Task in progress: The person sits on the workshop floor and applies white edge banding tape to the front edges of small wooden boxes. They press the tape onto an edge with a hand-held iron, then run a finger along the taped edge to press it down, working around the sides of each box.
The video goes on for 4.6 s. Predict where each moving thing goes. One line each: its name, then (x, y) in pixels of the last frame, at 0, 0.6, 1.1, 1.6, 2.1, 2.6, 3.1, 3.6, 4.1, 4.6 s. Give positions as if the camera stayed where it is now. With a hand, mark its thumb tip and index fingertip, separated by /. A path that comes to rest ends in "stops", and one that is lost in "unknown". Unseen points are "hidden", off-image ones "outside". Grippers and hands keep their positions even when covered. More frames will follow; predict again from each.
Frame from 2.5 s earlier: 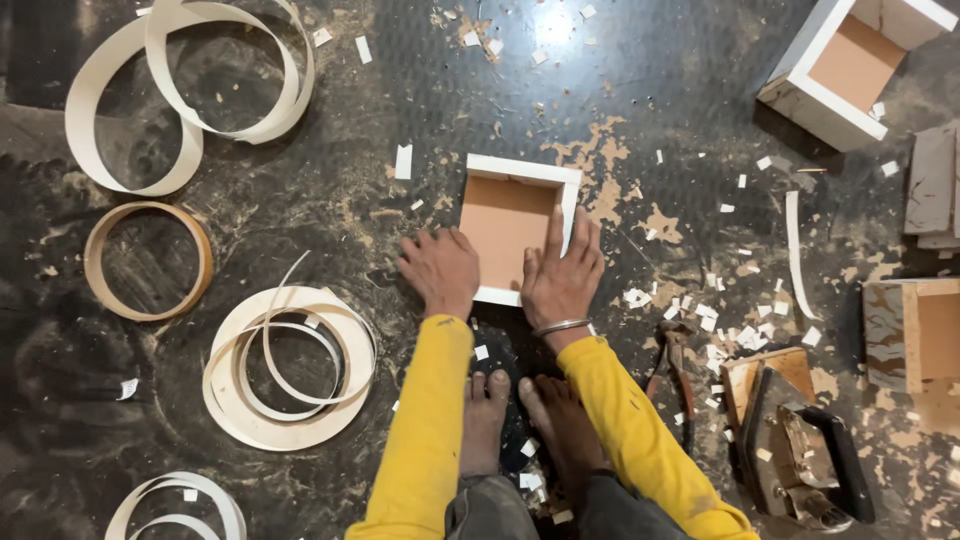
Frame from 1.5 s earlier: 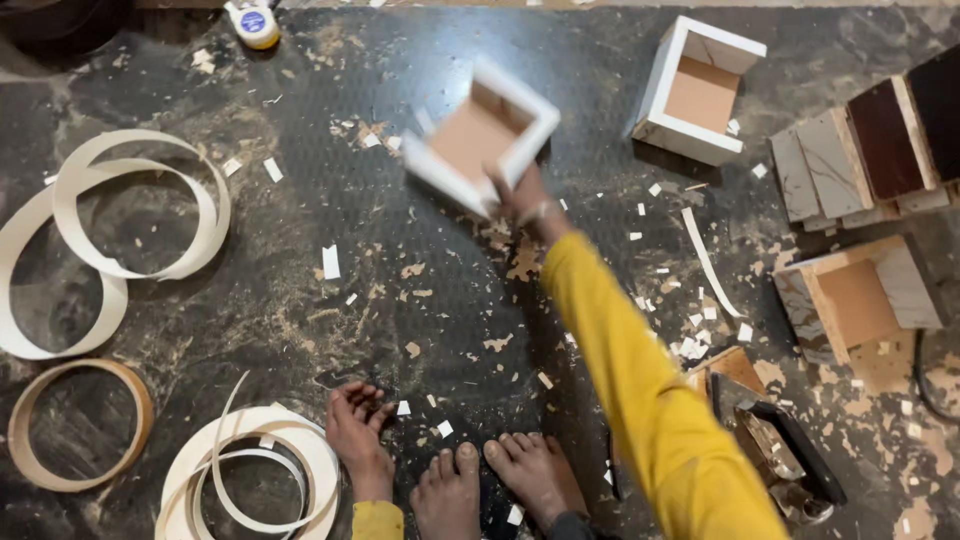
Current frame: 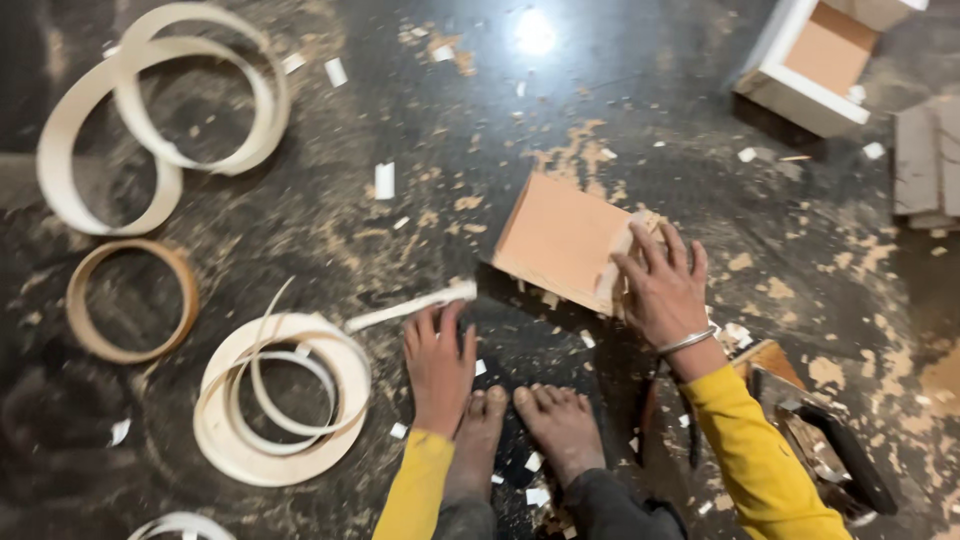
small wooden box with bare chipboard edges: (573, 243) (534, 235) stops
short strip of white edge tape: (413, 306) (390, 308) (304, 199) stops
left hand: (468, 332)/(455, 306) (390, 326)/(401, 287) (448, 415)/(435, 405) (449, 397)/(437, 393) (460, 425)/(454, 421) (379, 475)/(370, 448) (192, 476)/(158, 442) (451, 393)/(457, 357) (442, 376)/(449, 348) (502, 435)/(511, 415)
right hand: (625, 297)/(615, 257) (554, 304)/(537, 278) (521, 473)/(519, 398) (527, 419)/(522, 389) (471, 482)/(451, 418) outside outside/(647, 527) outside outside outside

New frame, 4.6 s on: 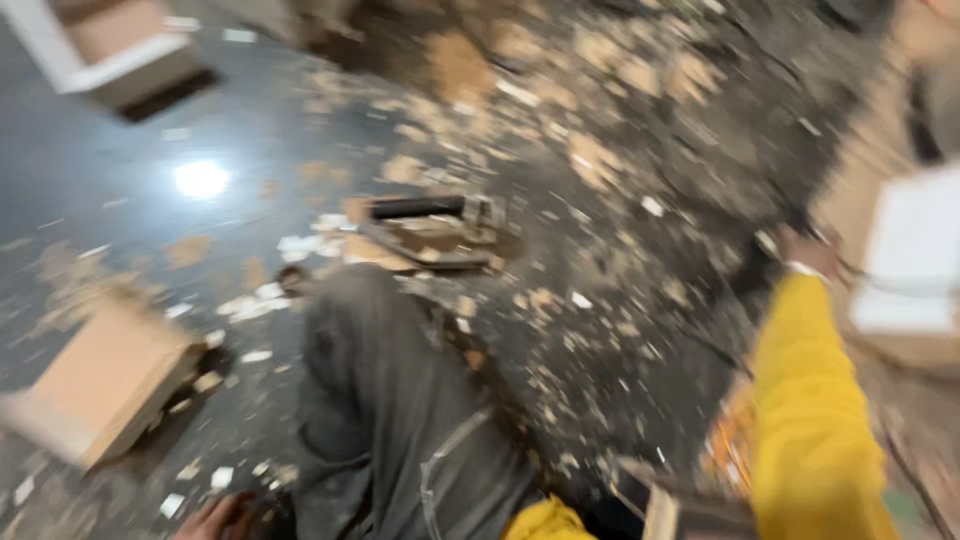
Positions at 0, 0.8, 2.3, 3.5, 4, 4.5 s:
small wooden box with bare chipboard edges: (102, 378) (102, 378) (102, 378) (167, 401) (145, 410) (140, 420)
clothes iron with black handle: (432, 233) (432, 233) (432, 233) (417, 235) (429, 241) (360, 305)
black power cord: (780, 195) (567, 160) (463, 170) (509, 188) stops
left hand: (261, 497)/(258, 475) (221, 461)/(222, 453) (227, 466)/(230, 454) (176, 479)/(156, 466) (115, 506)/(79, 490) outside
right hand: (774, 230)/(802, 219) (596, 191)/(606, 200) (438, 244)/(463, 239) (375, 239)/(380, 218) (394, 225)/(410, 213) outside

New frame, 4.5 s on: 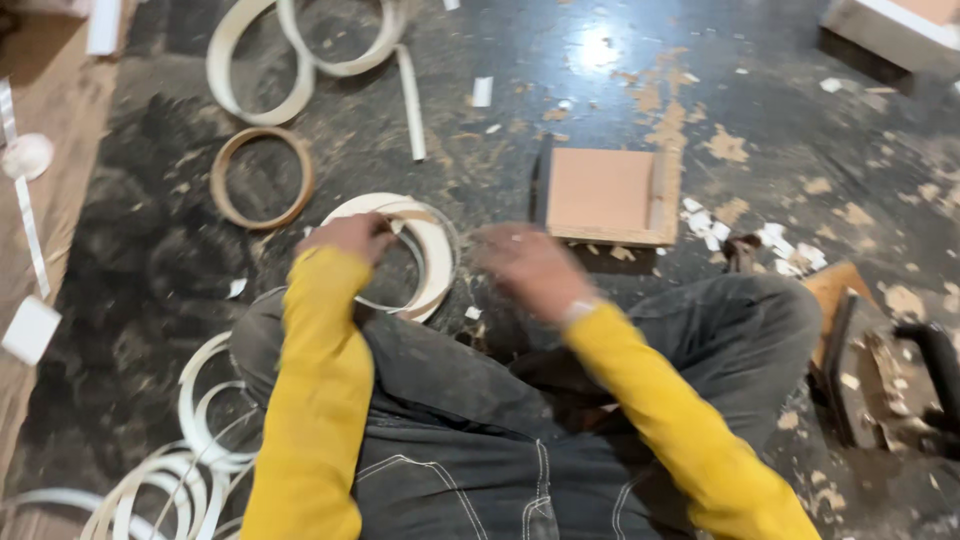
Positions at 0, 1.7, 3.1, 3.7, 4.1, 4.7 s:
roll of white edge banding tape: (387, 258) (281, 201) (315, 192) (305, 201) (319, 197) (310, 194)
left hand: (381, 243)/(375, 235) (415, 230)/(389, 199) (609, 238)/(603, 223) (602, 241)/(604, 225) (619, 228)/(627, 205) (605, 234)/(615, 216)
right hand: (512, 272)/(493, 250) outside (663, 240)/(680, 200) (648, 243)/(656, 231) (672, 224)/(675, 206) (663, 235)/(665, 215)

